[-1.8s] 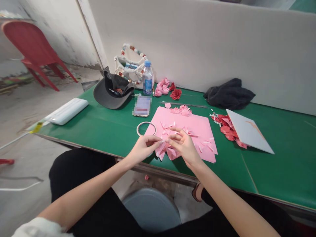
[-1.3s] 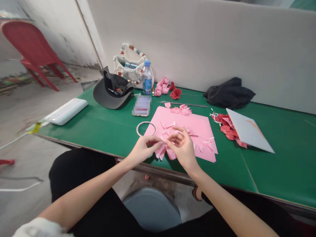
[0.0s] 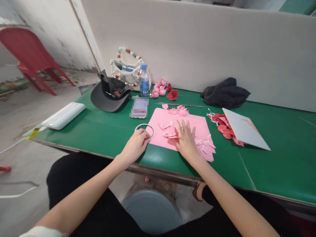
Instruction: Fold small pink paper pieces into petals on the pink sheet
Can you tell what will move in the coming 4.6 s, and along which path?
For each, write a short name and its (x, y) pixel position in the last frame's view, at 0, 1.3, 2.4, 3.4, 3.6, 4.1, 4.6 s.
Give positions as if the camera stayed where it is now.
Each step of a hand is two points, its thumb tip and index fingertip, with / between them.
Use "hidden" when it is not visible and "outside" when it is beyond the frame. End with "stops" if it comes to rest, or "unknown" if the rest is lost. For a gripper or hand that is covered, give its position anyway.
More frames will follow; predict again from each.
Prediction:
white tape roll: (144, 131) (156, 135) (156, 135) (146, 134) stops
pink paper petal: (165, 106) (165, 106) (165, 106) (163, 102) (158, 108) (159, 139) (154, 140)
left hand: (149, 139)/(151, 140) (161, 146)/(163, 139) (154, 136)/(155, 136) (152, 142)/(158, 139) (153, 140)/(156, 134) (160, 142)/(158, 141) (160, 144)/(158, 147)
right hand: (172, 138)/(175, 121) (165, 145)/(159, 135) (166, 147)/(159, 150) (165, 103)/(161, 93) (160, 108)/(162, 97) (163, 138)/(170, 123) (164, 139)/(168, 127)

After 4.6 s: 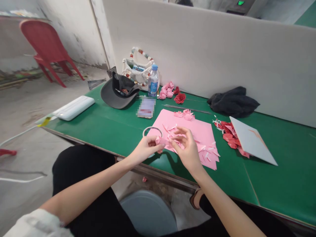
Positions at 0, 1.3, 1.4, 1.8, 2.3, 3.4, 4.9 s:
white tape roll: (153, 134) (153, 134) (153, 134) (153, 134) (158, 131) (161, 133) (149, 131)
pink paper petal: (161, 142) (161, 142) (161, 143) (165, 141) (166, 148) (163, 150) (163, 151)
left hand: (167, 146)/(165, 148) (168, 146)/(165, 148) (168, 146)/(164, 148) (161, 143)/(161, 140) (154, 138)/(160, 139) (165, 142)/(166, 139) (155, 136)/(158, 135)
right hand: (171, 141)/(176, 129) (167, 144)/(172, 133) (167, 144)/(174, 130) (171, 143)/(172, 131) (172, 142)/(168, 133) (168, 147)/(163, 134) (166, 148)/(159, 134)

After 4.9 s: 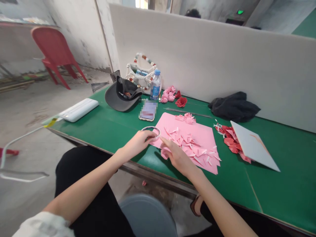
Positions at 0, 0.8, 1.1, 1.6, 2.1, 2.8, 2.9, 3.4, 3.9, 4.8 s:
white tape roll: (151, 133) (150, 134) (150, 134) (150, 134) (150, 134) (150, 133) (150, 133) (164, 135) (165, 137) (156, 130)
pink paper petal: (164, 153) (158, 150) (159, 151) (159, 152) (159, 152) (165, 156) (169, 152) stops
left hand: (156, 138)/(159, 138) (164, 145)/(163, 149) (163, 147)/(163, 151) (164, 147)/(164, 152) (166, 147)/(164, 152) (158, 143)/(159, 141) (154, 141)/(155, 142) (164, 143)/(165, 141) (166, 146)/(168, 141) (156, 136)/(158, 135)
right hand: (168, 151)/(161, 137) (169, 144)/(174, 131) (166, 149)/(171, 135) (166, 148)/(172, 135) (166, 147)/(174, 132) (170, 146)/(168, 137) (170, 145)/(167, 139) (168, 148)/(166, 134) (171, 145)/(166, 143) (181, 135)/(180, 127)

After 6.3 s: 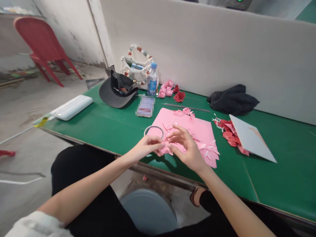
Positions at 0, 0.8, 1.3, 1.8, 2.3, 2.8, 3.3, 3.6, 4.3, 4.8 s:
white tape roll: (154, 133) (154, 133) (154, 133) (154, 133) (154, 133) (154, 133) (154, 133) (153, 132) (163, 131) (161, 132)
left hand: (168, 146)/(167, 149) (166, 144)/(168, 147) (166, 144)/(167, 147) (167, 145)/(169, 147) (167, 145)/(170, 145) (166, 146)/(168, 147) (164, 143)/(167, 146) (157, 141)/(159, 142) (162, 140)/(163, 139) (163, 143)/(166, 145)
right hand: (170, 147)/(172, 127) (174, 138)/(173, 139) (170, 142)/(169, 142) (168, 143)/(167, 141) (168, 142)/(169, 140) (167, 143)/(169, 136) (168, 142)/(170, 141) (169, 144)/(168, 139) (168, 145)/(162, 139) (172, 142)/(168, 144)

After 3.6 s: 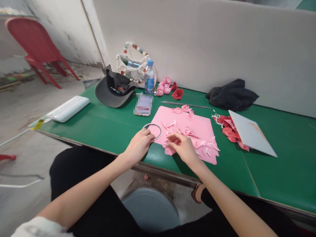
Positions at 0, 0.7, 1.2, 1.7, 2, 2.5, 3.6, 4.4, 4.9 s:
white tape roll: (152, 132) (161, 130) (159, 131) (158, 130) (151, 122) (150, 131) stops
pink paper petal: (169, 149) (168, 150) (168, 150) (168, 150) (168, 150) (168, 150) (160, 140) stops
left hand: (155, 140)/(158, 141) (161, 140)/(162, 138) (162, 142)/(165, 144) (159, 141)/(164, 141) (150, 130)/(154, 133) (160, 140)/(162, 136) (166, 144)/(166, 145) (166, 143)/(167, 145) (167, 145)/(168, 148)
right hand: (168, 143)/(167, 138) (167, 144)/(161, 139) (171, 141)/(167, 143) (170, 143)/(164, 144) (168, 148)/(161, 150) (177, 149)/(165, 132) (168, 145)/(170, 126) (169, 143)/(169, 142) (169, 144)/(170, 144)

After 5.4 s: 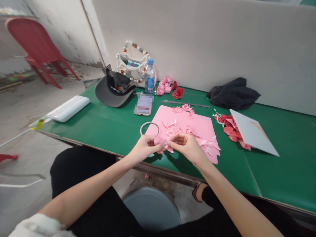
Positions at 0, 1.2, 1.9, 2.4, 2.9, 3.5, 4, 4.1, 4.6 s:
white tape roll: (150, 130) (150, 130) (162, 130) (147, 116) (151, 128) stops
pink paper petal: (160, 142) (169, 149) stops
pink paper petal: hidden hidden hidden hidden (193, 114) (183, 133) (164, 143) (160, 140) (158, 137)
left hand: (168, 146)/(167, 148) (152, 139)/(154, 138) (162, 139)/(164, 136) (150, 126)/(152, 124) (159, 137)/(162, 135) (168, 149)/(169, 138) (166, 145)/(168, 142) (166, 143)/(166, 145) (167, 141)/(163, 146)
right hand: (167, 144)/(170, 143) (174, 142)/(172, 144) (169, 143)/(164, 139) (174, 143)/(168, 144) (194, 115)/(195, 105) (181, 130)/(182, 116) (167, 143)/(172, 127) (167, 143)/(173, 127) (171, 137)/(171, 133)

